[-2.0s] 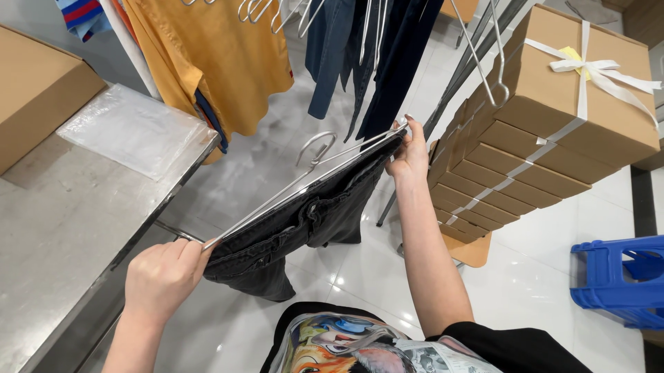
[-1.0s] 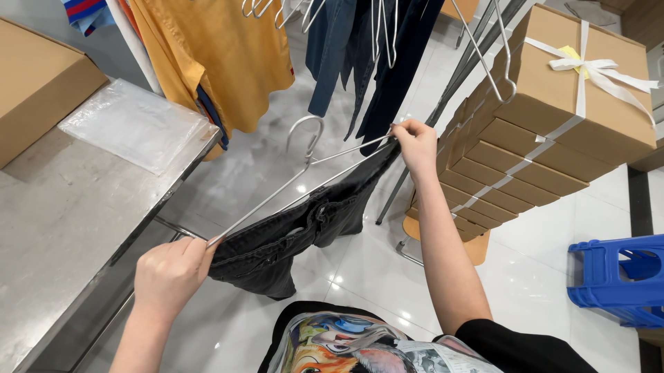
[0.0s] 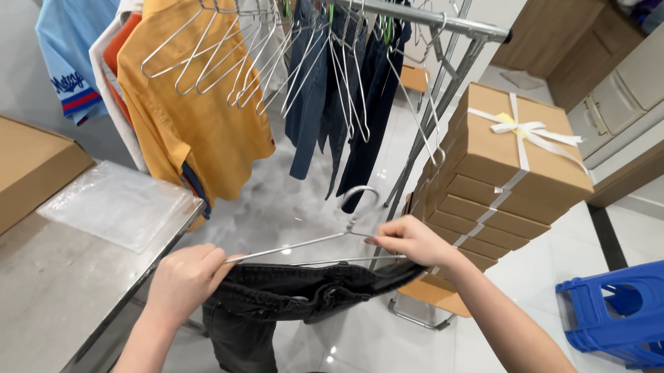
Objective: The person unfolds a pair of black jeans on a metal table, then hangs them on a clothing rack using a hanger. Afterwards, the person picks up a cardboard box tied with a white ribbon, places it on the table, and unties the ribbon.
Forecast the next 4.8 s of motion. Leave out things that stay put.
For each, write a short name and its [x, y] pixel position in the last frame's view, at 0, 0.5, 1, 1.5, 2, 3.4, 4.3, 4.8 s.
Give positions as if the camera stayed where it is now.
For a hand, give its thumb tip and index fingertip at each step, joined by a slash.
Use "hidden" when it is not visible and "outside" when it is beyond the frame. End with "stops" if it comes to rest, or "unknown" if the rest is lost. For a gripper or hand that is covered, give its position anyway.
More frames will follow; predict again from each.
black jeans: [301, 298] [347, 281] [372, 277] [368, 236] [359, 187] [368, 197] stops
metal wire hanger: [342, 240] [404, 235] [404, 218] [394, 168] [388, 91] [404, 100] stops
bunch of empty wire hangers: [350, 88] [350, 88] [342, 79] [339, 72] [333, 71] [312, 88] stops
left hand: [238, 256]/[204, 275] [313, 194]/[299, 177] [371, 123]/[334, 123] [338, 129]/[334, 135] [320, 127]/[321, 135] [296, 169]/[278, 174] [99, 341]/[86, 352] [85, 370]/outside
right hand: [369, 239]/[399, 247] [435, 253]/[461, 269] [422, 242]/[429, 258] [394, 182]/[395, 194] [378, 85]/[388, 91] [336, 134]/[345, 100] [153, 292]/[145, 278] [142, 301]/[136, 287]

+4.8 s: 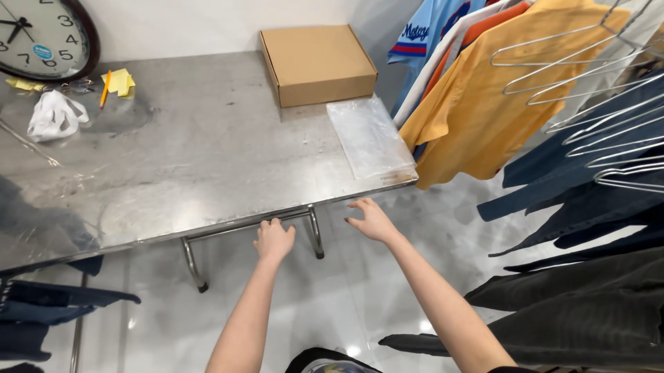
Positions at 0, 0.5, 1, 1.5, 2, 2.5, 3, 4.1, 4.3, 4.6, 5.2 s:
left hand: [290, 227]/[279, 224] [309, 236]/[289, 229] [279, 272]/[259, 268] [269, 359]/[252, 350] outside outside outside outside outside outside outside
right hand: [348, 220]/[349, 207] [363, 215]/[369, 200] [336, 243]/[340, 226] [332, 332]/[337, 307] outside outside outside outside outside outside outside

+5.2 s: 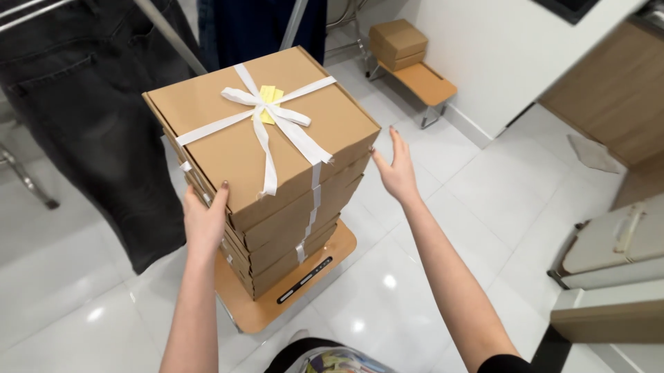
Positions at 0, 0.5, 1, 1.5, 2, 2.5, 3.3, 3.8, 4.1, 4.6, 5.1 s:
cardboard box with ribbon: [265, 130] [266, 126] [272, 124] [273, 122] [284, 134] [264, 194] outside outside outside outside outside
white ribbon: [265, 107] [265, 105] [273, 105] [272, 105] [281, 116] [251, 181] outside outside outside outside outside
yellow paper note: [270, 102] [271, 101] [276, 99] [276, 99] [287, 110] [257, 172] outside outside outside outside outside
left hand: [228, 181]/[191, 186] [251, 151]/[216, 165] [262, 148]/[232, 167] [259, 155]/[230, 169] [274, 165]/[239, 180] [206, 308]/[172, 292] unknown
right hand: [372, 148]/[391, 129] [340, 111]/[346, 96] [353, 106]/[348, 98] [355, 109]/[349, 99] [367, 115]/[361, 104] [362, 182]/[362, 154] outside outside outside outside outside

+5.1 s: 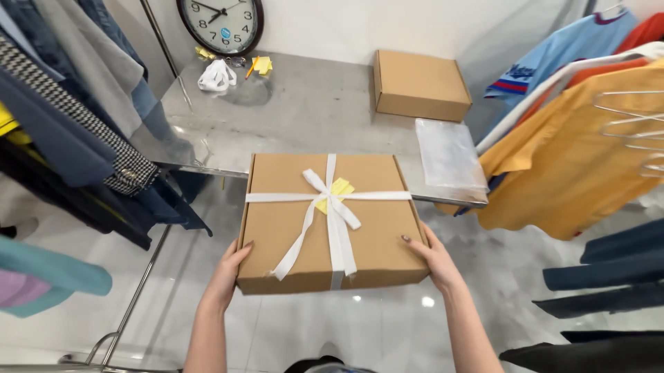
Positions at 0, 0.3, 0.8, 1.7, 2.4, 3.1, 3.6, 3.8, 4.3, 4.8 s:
cardboard box with ribbon: [331, 216] [334, 168] [324, 123] [326, 108] stops
white ribbon: [329, 196] [332, 150] [324, 108] [327, 100] stops
yellow paper note: [336, 193] [339, 144] [328, 98] [332, 88] [328, 96] [326, 100] [325, 99] [325, 100] [348, 84] [309, 65]
left hand: [260, 237]/[247, 228] [276, 170]/[266, 171] [271, 114]/[274, 116] [311, 79]/[300, 72] [312, 91]/[304, 80] [312, 93]/[304, 82] [313, 92]/[304, 80] [314, 92]/[304, 79] [311, 86]/[302, 78] [298, 67]/[298, 70]
right hand: [397, 236]/[414, 219] [388, 171]/[402, 163] [365, 113]/[371, 114] [345, 91]/[351, 83] [335, 95]/[340, 94] [337, 98]/[339, 98] [331, 97]/[335, 98] [332, 97]/[336, 99] [357, 79]/[360, 79] [317, 60]/[319, 60]

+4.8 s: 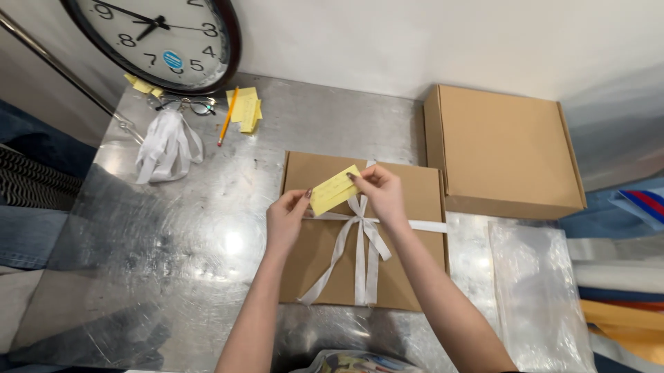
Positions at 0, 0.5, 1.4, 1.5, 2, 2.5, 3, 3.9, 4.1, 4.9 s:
white ribbon: [360, 219] [360, 219] [360, 219] [360, 219] [360, 220] [361, 222] [361, 221] [376, 223] [376, 224] [360, 223]
yellow paper note: [335, 190] [265, 140] [249, 111] stops
left hand: [313, 193]/[313, 193] [245, 155]/[249, 159] [286, 175]/[280, 168] [314, 199]/[307, 185] [351, 249]/[345, 226] [343, 243]/[337, 236] [339, 238]/[336, 240] [290, 204]/[288, 209] [292, 203]/[288, 207] [278, 194]/[277, 198]
right hand: [350, 178]/[353, 176] [331, 166]/[335, 156] [384, 195]/[384, 191] [390, 206]/[390, 200] [376, 246]/[383, 242] [381, 243]/[380, 252] [372, 239]/[373, 234] [399, 235]/[400, 233] [399, 235]/[399, 233] [378, 242]/[380, 241]

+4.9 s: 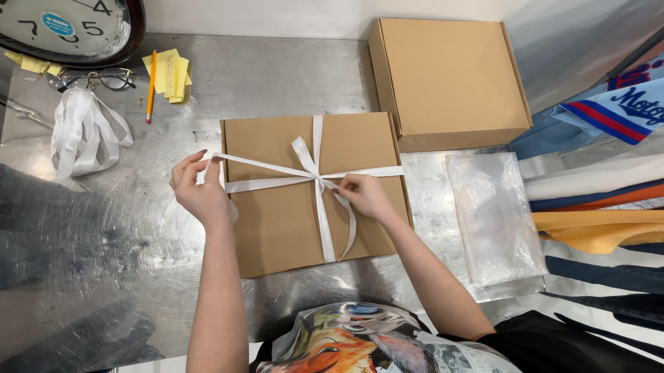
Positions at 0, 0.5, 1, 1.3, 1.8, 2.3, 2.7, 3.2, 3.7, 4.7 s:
left hand: [217, 161]/[217, 165] [139, 190]/[130, 187] [230, 169]/[204, 156] [305, 180]/[299, 170] [314, 186]/[308, 177] [312, 187]/[310, 180] [311, 186]/[309, 180] [315, 189]/[310, 173] [311, 187]/[307, 180] [317, 182]/[324, 188]
right hand: [338, 193]/[341, 192] [419, 140]/[421, 147] [366, 101]/[374, 84] [337, 165]/[337, 155] [329, 188]/[331, 177] [323, 184]/[328, 174] [320, 180]/[323, 173] [332, 156]/[336, 153] [379, 81]/[382, 75] [339, 170]/[322, 168]

